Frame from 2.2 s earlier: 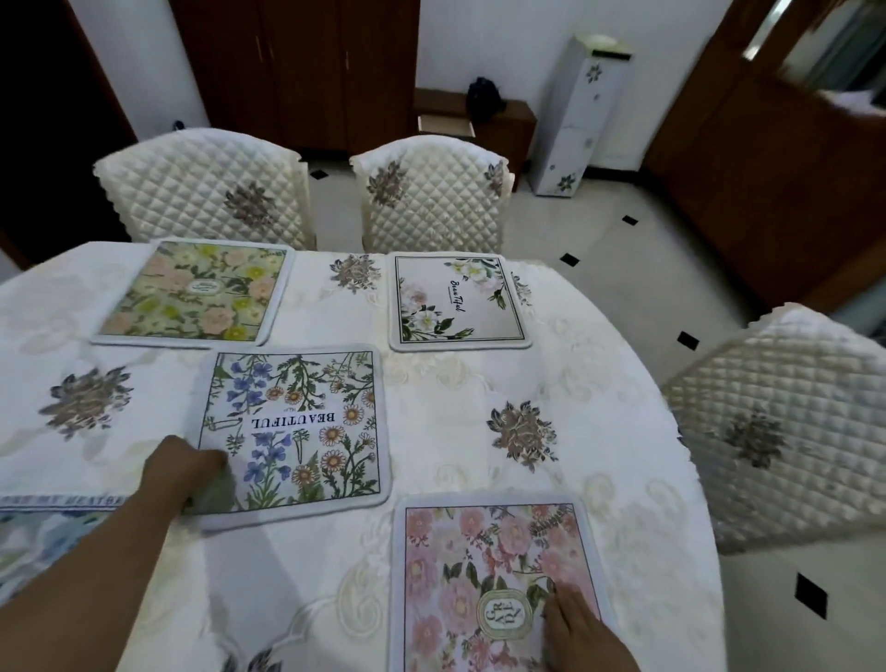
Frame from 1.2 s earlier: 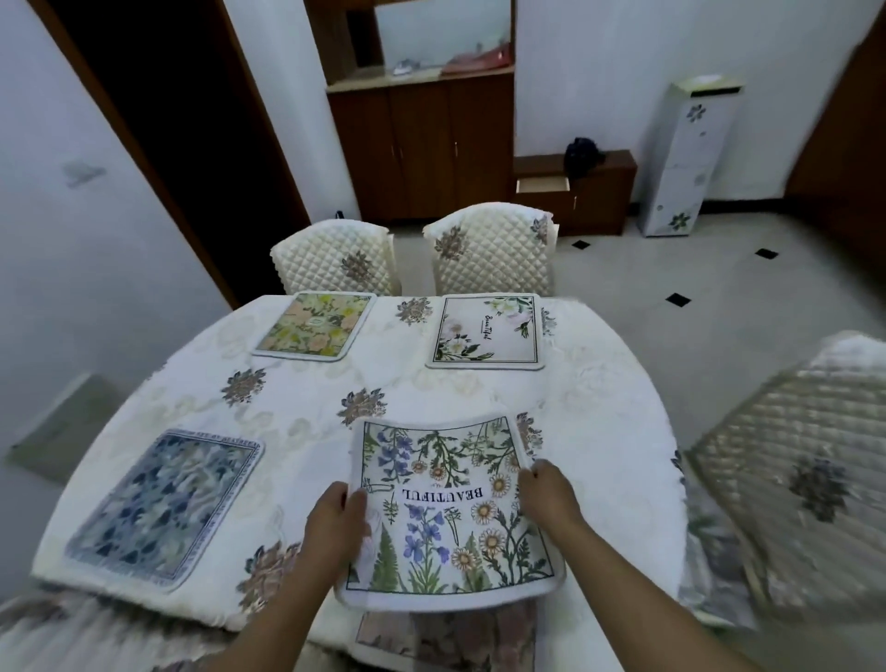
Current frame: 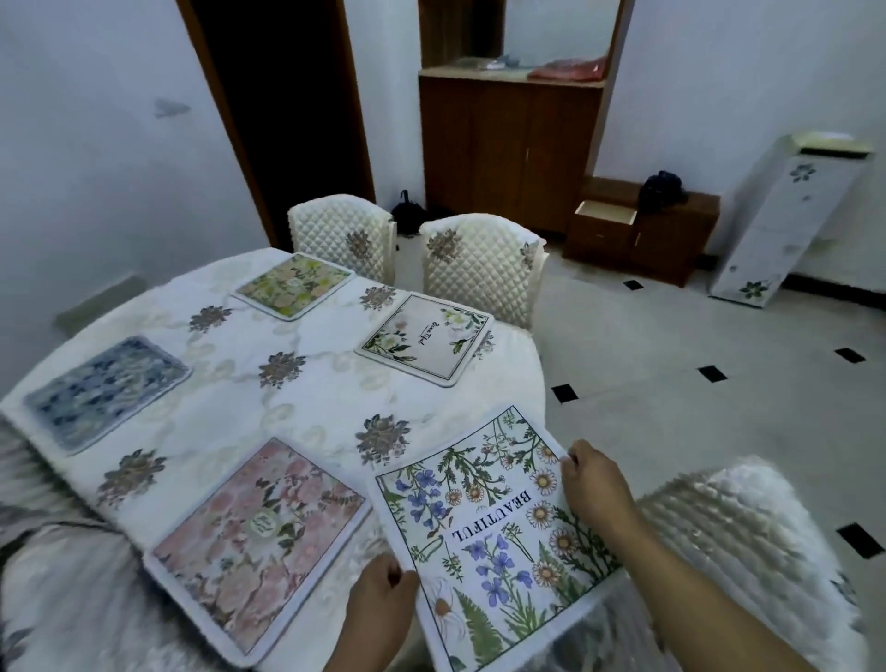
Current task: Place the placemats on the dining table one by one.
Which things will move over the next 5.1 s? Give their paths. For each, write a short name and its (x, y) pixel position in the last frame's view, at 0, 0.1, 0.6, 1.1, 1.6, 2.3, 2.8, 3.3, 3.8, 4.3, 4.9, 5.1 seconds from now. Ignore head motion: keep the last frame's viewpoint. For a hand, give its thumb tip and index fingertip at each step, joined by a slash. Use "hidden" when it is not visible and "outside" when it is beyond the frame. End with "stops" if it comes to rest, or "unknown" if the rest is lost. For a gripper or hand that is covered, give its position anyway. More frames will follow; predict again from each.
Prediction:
white wildflower placemat with BEAUTIFUL lettering: (496, 533) (489, 518) (522, 483) (574, 468) (522, 445) (484, 454) (483, 455) (482, 457) (482, 455) (483, 455) (551, 425) (551, 425)
left hand: (411, 575)/(395, 589) (409, 561)/(397, 578) (455, 537)/(455, 558) (521, 534)/(536, 547) (472, 508)/(482, 519) (454, 518)/(438, 524) (448, 482)/(410, 489) (446, 485)/(407, 496) (462, 481)/(420, 491) (475, 499)/(433, 506) (589, 433)/(575, 435) (644, 390)/(623, 388)
right hand: (566, 455)/(570, 471) (558, 446)/(560, 461) (555, 411)/(559, 422) (574, 394)/(587, 401) (531, 384)/(541, 390) (498, 400)/(501, 399) (488, 422)/(469, 395) (482, 431)/(466, 401) (490, 432)/(474, 402) (509, 431)/(489, 409) (626, 356)/(628, 350) (696, 336)/(682, 334)

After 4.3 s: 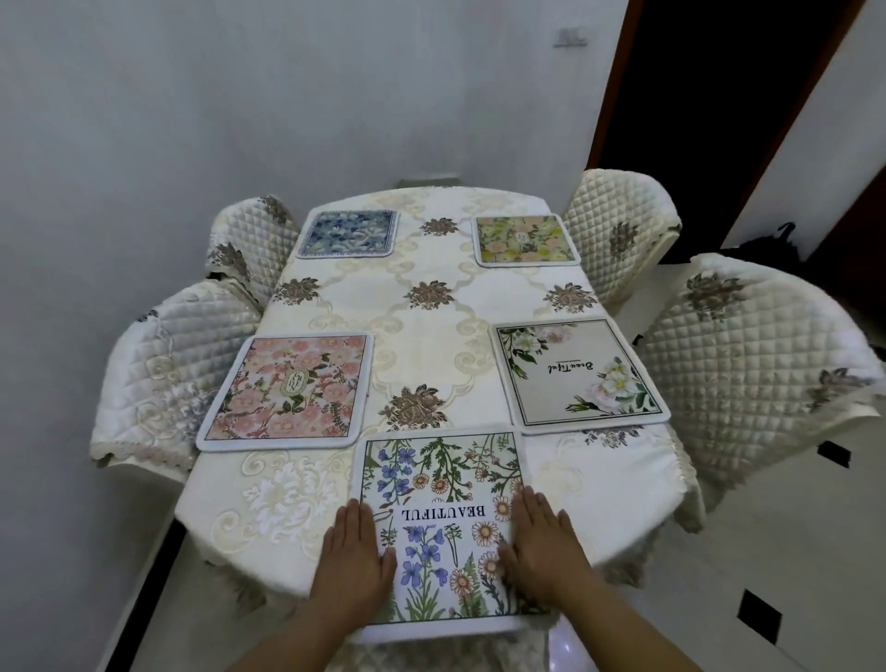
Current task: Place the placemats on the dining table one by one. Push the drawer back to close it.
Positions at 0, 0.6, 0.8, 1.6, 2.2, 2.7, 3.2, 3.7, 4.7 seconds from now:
white wildflower placemat with BEAUTIFUL lettering: (444, 521) (471, 580) (471, 580) hidden hidden hidden hidden hidden hidden
left hand: (389, 544)/(360, 501) (460, 651)/(455, 628) outside outside outside outside outside outside outside
right hand: (502, 536)/(521, 494) (708, 670)/(721, 668) outside unknown

